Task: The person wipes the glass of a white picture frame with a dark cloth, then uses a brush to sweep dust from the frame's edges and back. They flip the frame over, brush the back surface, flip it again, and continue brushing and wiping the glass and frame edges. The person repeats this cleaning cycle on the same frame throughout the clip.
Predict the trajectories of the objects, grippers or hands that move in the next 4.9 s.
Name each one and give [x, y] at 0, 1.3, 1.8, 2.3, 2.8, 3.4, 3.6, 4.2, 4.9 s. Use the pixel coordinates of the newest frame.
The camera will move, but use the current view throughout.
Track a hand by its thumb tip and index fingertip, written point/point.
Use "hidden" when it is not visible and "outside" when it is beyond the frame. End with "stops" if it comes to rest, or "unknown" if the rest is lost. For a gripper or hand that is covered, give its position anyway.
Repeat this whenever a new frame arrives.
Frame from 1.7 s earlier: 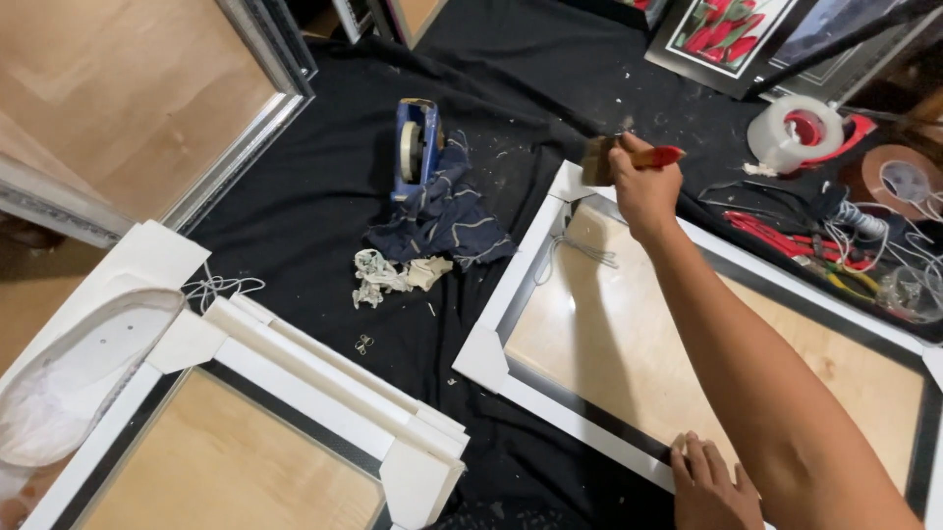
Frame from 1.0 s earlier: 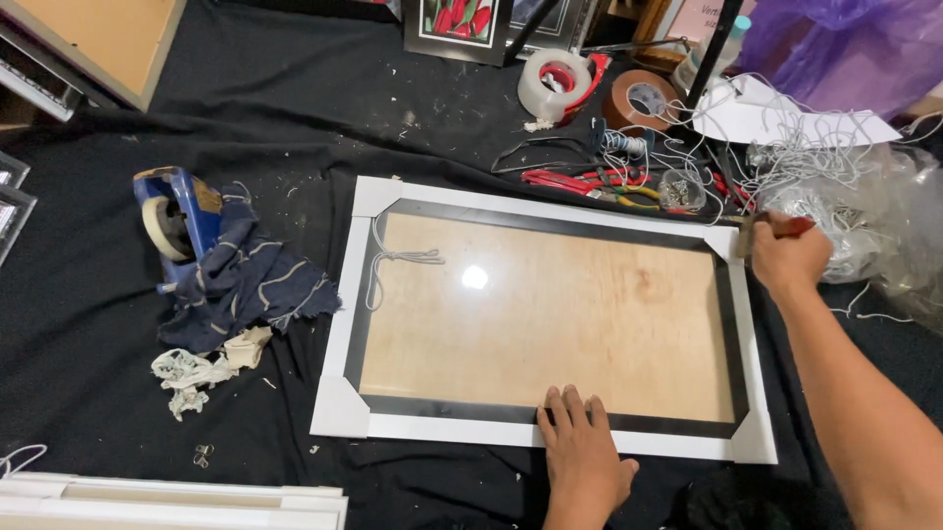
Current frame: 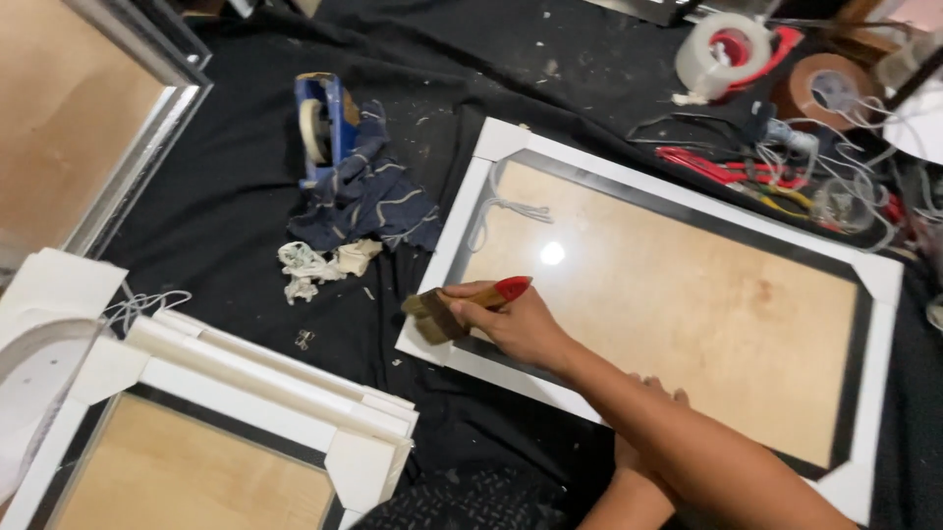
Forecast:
paintbrush with red-tipped wooden handle: [463, 305] [626, 401] [720, 389] [729, 384] [677, 412] [803, 448] [719, 422] [750, 405] [432, 265]
left hand: [701, 483]/[688, 397] outside/[721, 488] [761, 520]/[741, 481] [711, 418]/[667, 369] [695, 421]/[691, 383] [830, 458]/[794, 427] [747, 427]/[707, 416] [773, 415]/[752, 385] [453, 269]/[430, 300]
right hand: [453, 311]/[442, 301] [609, 397]/[607, 373] [707, 387]/[729, 409] [723, 380]/[725, 357] [909, 421]/[902, 403] [845, 409]/[878, 394] [838, 406]/[865, 388] [848, 409]/[888, 400] [858, 420]/[900, 404]

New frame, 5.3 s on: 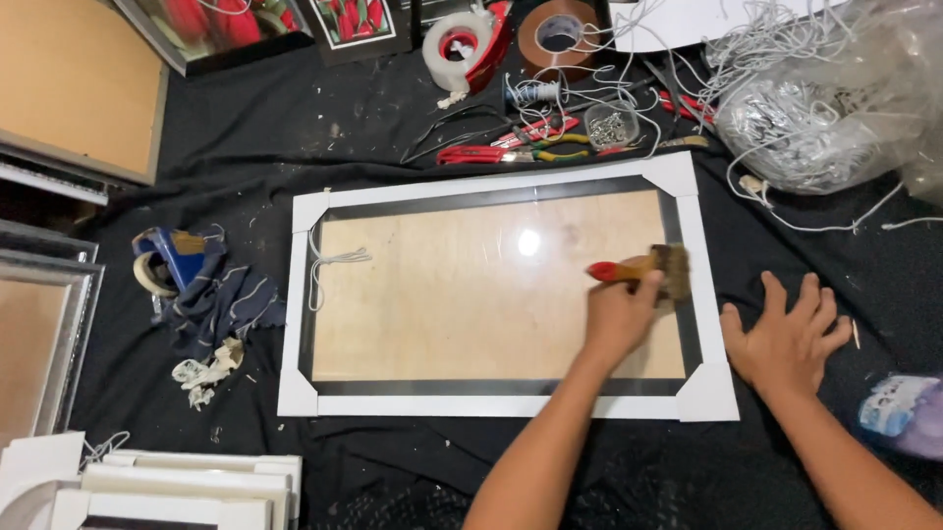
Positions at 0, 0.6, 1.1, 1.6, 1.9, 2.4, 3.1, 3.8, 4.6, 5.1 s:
paintbrush with red-tipped wooden handle: [642, 271] [297, 252] [471, 226] [540, 183] [561, 183] [260, 246] [282, 333] [405, 379] [464, 333] [557, 272]
left hand: [643, 270]/[641, 257] [310, 247]/[311, 260] [482, 227]/[491, 249] [535, 176]/[543, 197] [561, 177]/[566, 212] [259, 237]/[273, 251] [299, 329]/[296, 352] [421, 387]/[407, 395] [481, 335]/[476, 358] [563, 267]/[559, 289]
right hand: [735, 312]/[769, 279] [724, 302]/[761, 272] [728, 304]/[762, 271] [726, 309]/[762, 276] [726, 308]/[759, 277] [732, 317]/[764, 281] [726, 309]/[764, 276] [683, 337]/[702, 319] [695, 284]/[685, 291] [737, 279]/[720, 280]

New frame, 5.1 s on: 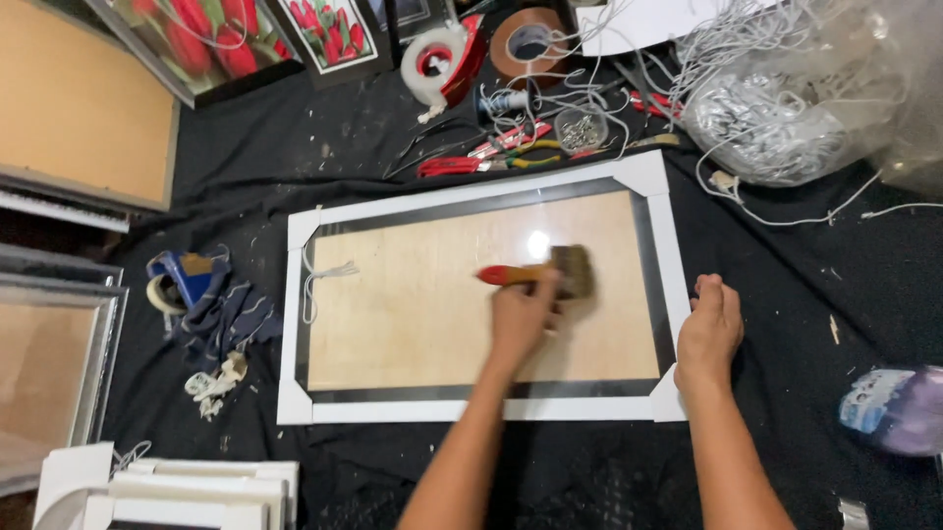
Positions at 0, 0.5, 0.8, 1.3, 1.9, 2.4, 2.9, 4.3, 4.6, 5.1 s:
paintbrush with red-tipped wooden handle: [538, 274] [326, 304] [476, 245] [339, 281] [615, 178] [230, 273] [249, 380] [676, 364] [611, 387] [277, 399]
left hand: [541, 269]/[542, 290] [347, 301]/[348, 311] [482, 242]/[481, 256] [360, 271]/[370, 296] [611, 175]/[610, 191] [246, 264]/[255, 274] [264, 376]/[265, 405] [650, 368]/[668, 343] [609, 400]/[608, 392] [302, 399]/[293, 416]
right hand: [714, 273]/[702, 274] [703, 275]/[689, 282] [707, 276]/[699, 281] [691, 277]/[688, 281] [682, 280]/[693, 275] [680, 282]/[693, 284] [694, 275]/[706, 280] [861, 292]/[807, 283] [845, 298]/[790, 270] [781, 299]/[766, 269]

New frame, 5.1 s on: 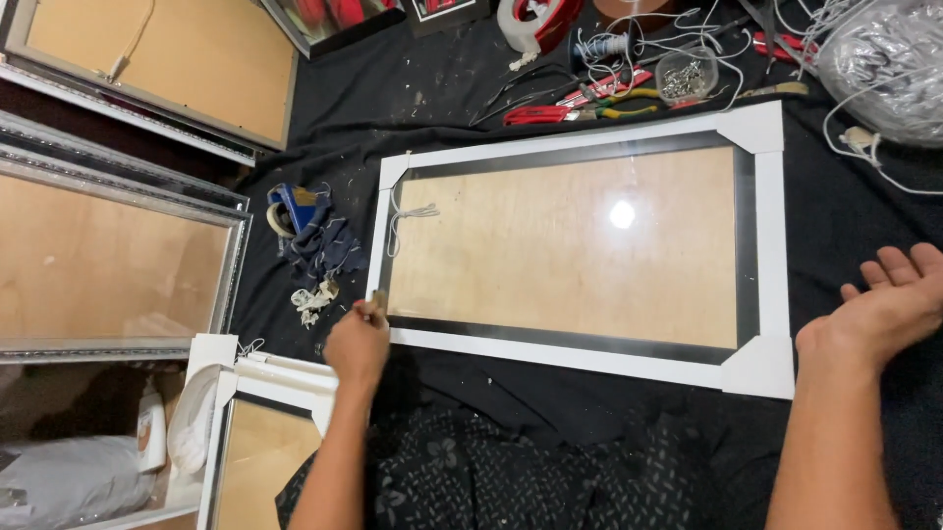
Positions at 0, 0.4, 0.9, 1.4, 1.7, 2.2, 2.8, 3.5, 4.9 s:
paintbrush with red-tipped wooden handle: [371, 309] [786, 328] [349, 253] [722, 215] [379, 237] [743, 200] [434, 160] [363, 174] [747, 251]
left hand: [392, 313]/[382, 327] [756, 329]/[750, 341] [372, 253]/[373, 268] [713, 216]/[699, 253] [403, 226]/[406, 247] [710, 200]/[716, 189] [450, 150]/[452, 173] [397, 176]/[394, 198] [735, 250]/[727, 253]

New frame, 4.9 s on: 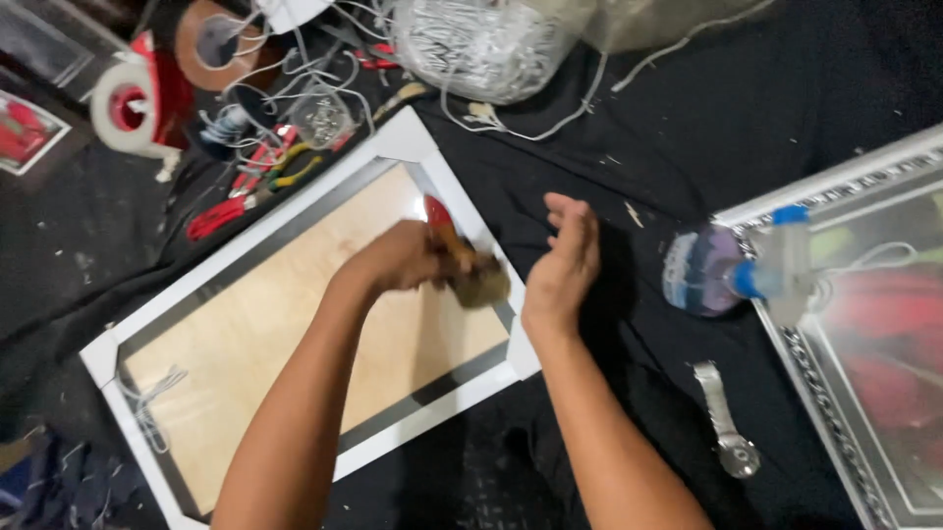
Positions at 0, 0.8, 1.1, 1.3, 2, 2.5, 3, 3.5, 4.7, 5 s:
paintbrush with red-tipped wooden handle: [463, 255] [356, 230] [368, 272] [243, 215] [322, 413] [407, 345] hidden hidden [471, 316] [471, 316]
dark blue cloth with pale stripes: [66, 486] [66, 486] [66, 486] [66, 486] [66, 486] [66, 486] [66, 486] [66, 486] outside outside
left hand: [451, 263]/[453, 263] [336, 188]/[334, 218] [376, 301]/[376, 297] [266, 213]/[238, 228] [385, 419]/[374, 380] [211, 510]/[199, 489] [151, 522]/[163, 494] outside/[153, 520] outside outside
right hand: [572, 209]/[539, 196] [583, 204]/[548, 197] [583, 205]/[547, 199] [577, 204]/[543, 200] [391, 390]/[385, 324] [446, 349]/[460, 285] [392, 228]/[399, 177] [58, 468]/[42, 452] outside outside

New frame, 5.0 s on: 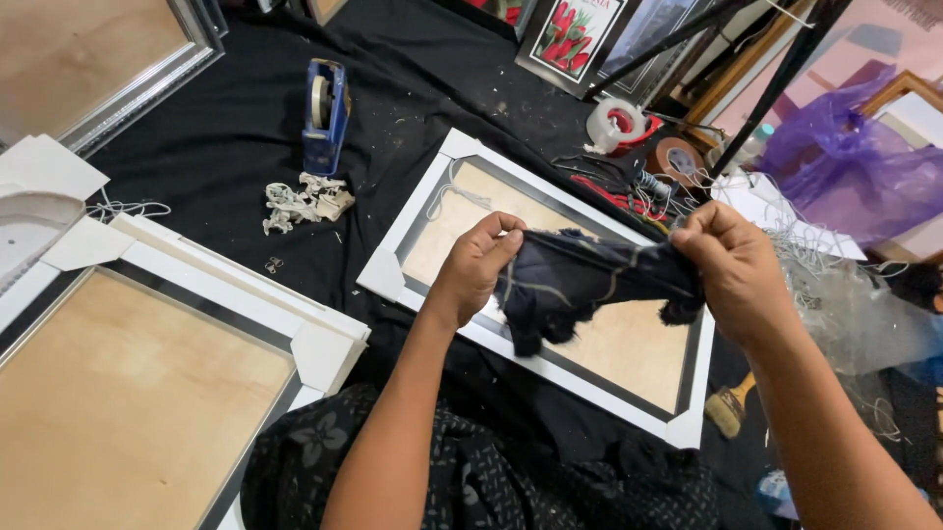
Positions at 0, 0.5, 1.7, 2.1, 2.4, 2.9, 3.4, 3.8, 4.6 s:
dark blue cloth with pale stripes: [592, 280] [597, 397] [457, 295] [603, 370] [613, 353] [481, 224] [415, 256] [478, 201] [606, 272]
left hand: [521, 237]/[526, 243] [540, 310]/[536, 316] [412, 242]/[384, 225] [410, 262]/[382, 240] [471, 263]/[453, 236] [506, 258]/[487, 234] [514, 280]/[509, 241] [496, 296]/[498, 267] [511, 316]/[511, 297]
right hand: [681, 232]/[690, 242] [647, 380]/[644, 388] [431, 315]/[434, 278] [584, 362]/[602, 334] [584, 327]/[622, 322] [459, 241]/[457, 212] [405, 255]/[396, 221] [475, 192]/[490, 167] [592, 250]/[628, 255]

